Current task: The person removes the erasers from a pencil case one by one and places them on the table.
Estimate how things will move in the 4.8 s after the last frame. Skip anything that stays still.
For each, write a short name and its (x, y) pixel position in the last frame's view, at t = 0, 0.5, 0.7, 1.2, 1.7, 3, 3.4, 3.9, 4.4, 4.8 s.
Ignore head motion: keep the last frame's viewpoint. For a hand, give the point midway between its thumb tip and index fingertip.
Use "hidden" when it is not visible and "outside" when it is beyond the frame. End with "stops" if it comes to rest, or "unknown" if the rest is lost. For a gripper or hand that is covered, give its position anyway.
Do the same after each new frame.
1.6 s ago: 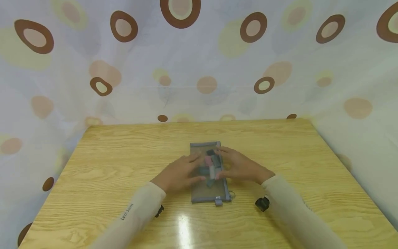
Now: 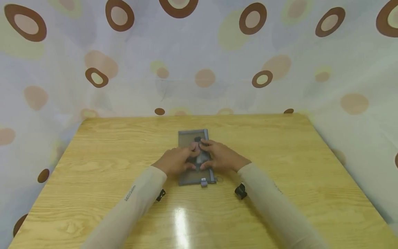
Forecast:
left hand: (203, 158) (212, 158) stops
right hand: (204, 155) (217, 155) (221, 167) (224, 179) (223, 177) (223, 173) (222, 172) (221, 170) (221, 167) (221, 166)

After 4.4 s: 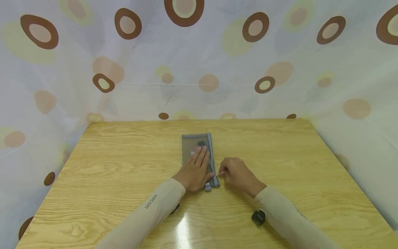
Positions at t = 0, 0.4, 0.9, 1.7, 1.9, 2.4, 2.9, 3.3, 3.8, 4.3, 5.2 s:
right hand: (224, 171) (224, 170) (224, 169) (223, 166) (223, 165) (224, 164) (223, 162) (222, 161) (222, 159) (222, 157) (222, 153)

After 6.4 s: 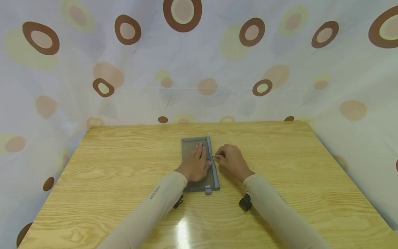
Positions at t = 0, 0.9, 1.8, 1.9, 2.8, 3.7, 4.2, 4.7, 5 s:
right hand: (220, 155) (218, 152) (218, 149) (217, 148) (218, 144) (218, 138) stops

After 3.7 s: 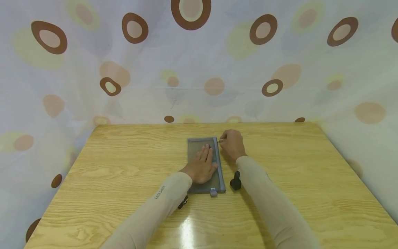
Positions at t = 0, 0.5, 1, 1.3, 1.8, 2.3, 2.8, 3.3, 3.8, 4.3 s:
right hand: (225, 140) (224, 137) (224, 137) (224, 137) (224, 136) (228, 134) (238, 133) (242, 136) (232, 150) (225, 156)

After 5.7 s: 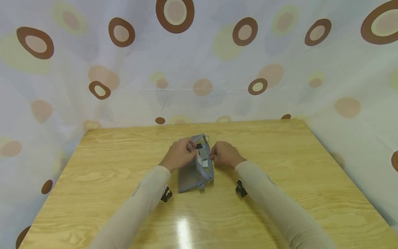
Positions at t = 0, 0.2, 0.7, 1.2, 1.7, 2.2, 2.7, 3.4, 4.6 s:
left hand: (202, 148) (199, 147) (192, 150) (191, 155) (188, 158) stops

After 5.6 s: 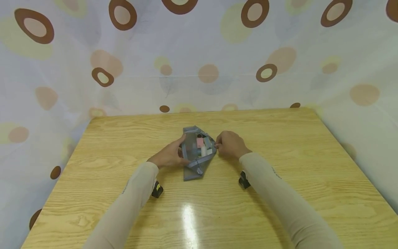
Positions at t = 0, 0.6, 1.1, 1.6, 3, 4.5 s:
gray-blue eraser: (207, 142) (207, 143) (207, 143) (207, 143) (208, 142) (242, 132)
right hand: (220, 146) (220, 145) (217, 138) (208, 143) (212, 142) (245, 132)

